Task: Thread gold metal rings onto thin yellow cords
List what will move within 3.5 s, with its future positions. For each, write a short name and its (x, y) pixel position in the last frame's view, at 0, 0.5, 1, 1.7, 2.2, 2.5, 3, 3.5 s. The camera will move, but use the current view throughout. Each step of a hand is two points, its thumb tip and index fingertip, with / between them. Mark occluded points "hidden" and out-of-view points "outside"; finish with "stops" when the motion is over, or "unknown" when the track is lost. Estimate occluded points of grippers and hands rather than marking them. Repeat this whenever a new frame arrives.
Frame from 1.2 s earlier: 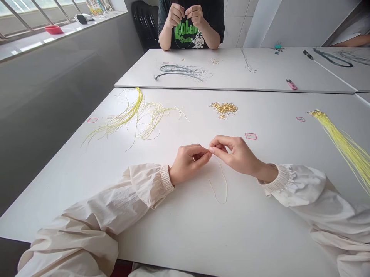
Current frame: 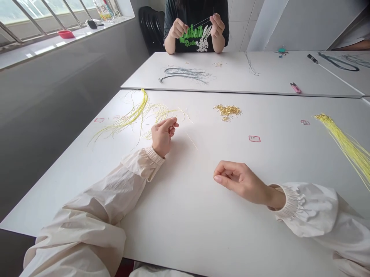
thin yellow cord: (190, 139) (187, 140) (198, 193) (208, 194) (207, 194) (208, 196) (210, 196) (212, 197)
left hand: (177, 120)/(177, 123) (174, 117)/(174, 118) (207, 145)/(208, 150) (214, 152)/(215, 159) (214, 154)/(219, 155) (217, 156)/(218, 161) (216, 153)/(217, 160) (218, 158)/(217, 164)
right hand: (216, 178)/(222, 183) (221, 190)/(221, 197) (226, 163)/(222, 157) (217, 158)/(218, 163) (218, 157)/(218, 162) (218, 158)/(217, 162) stops

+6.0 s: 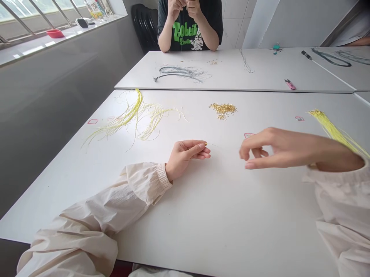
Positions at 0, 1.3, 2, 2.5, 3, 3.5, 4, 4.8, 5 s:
thin yellow cord: hidden (223, 159) (223, 160) (224, 163) (224, 164) stops
left hand: (205, 145)/(208, 145) (209, 149)/(205, 158) (212, 149)/(212, 148) (210, 148)/(209, 142) (210, 150)/(209, 143) (214, 154)/(212, 145) (213, 156)/(213, 144) (212, 151)/(214, 146) (212, 152)/(214, 147)
right hand: (249, 154)/(264, 153) (214, 149)/(216, 154) (216, 151)/(216, 152) (216, 154)/(216, 152) (216, 155)/(216, 154) (218, 154)/(218, 156) stops

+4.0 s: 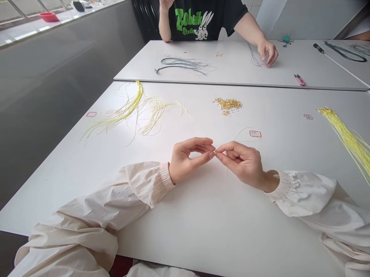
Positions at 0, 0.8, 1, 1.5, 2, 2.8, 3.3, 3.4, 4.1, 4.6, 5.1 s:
left hand: (215, 157)/(214, 144) (213, 152)/(215, 147) (214, 152)/(215, 147) (214, 156)/(211, 166) (215, 155)/(212, 166) (215, 153)/(211, 164) (214, 151)/(211, 164) (214, 151)/(212, 159) (213, 152)/(212, 151) (211, 151)/(205, 150) (214, 151)/(209, 160)

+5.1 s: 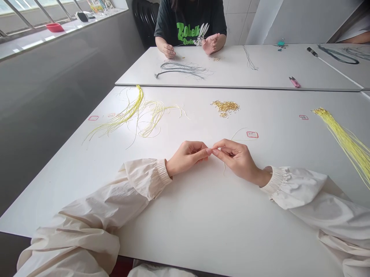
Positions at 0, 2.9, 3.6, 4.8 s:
thin yellow cord: (224, 164) outside (329, 125) hidden
small gold metal ring: (212, 149) outside (320, 111) hidden
left hand: (212, 151)/(208, 160) outside outside (201, 138)/(198, 126)
right hand: (214, 152)/(214, 155) outside (335, 101)/(333, 107) (215, 135)/(211, 132)

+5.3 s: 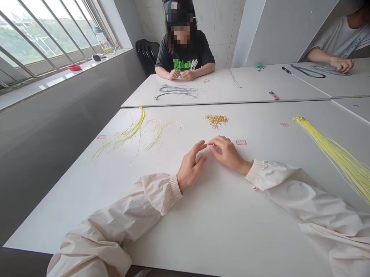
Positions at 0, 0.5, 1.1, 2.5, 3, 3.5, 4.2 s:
thin yellow cord: hidden hidden (203, 151) (270, 113) (217, 159) (140, 141) (166, 151)
left hand: (204, 156)/(206, 142) (193, 147)/(197, 144) (199, 152)/(203, 153) (172, 134)/(175, 133) (222, 154)/(241, 170) (115, 136)/(111, 140) (210, 149)/(210, 154)

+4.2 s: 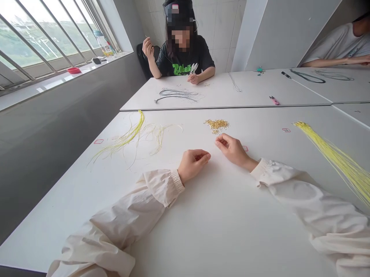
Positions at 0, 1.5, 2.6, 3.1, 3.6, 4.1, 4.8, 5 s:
small gold metal ring: hidden (214, 160) (214, 157) stops
right hand: (218, 142)/(217, 144) (217, 157)/(217, 161) (216, 158)/(217, 160) (221, 149)/(220, 152) (219, 152)/(218, 154) (217, 157)/(217, 160) (216, 158)/(217, 161) (215, 158)/(215, 158)

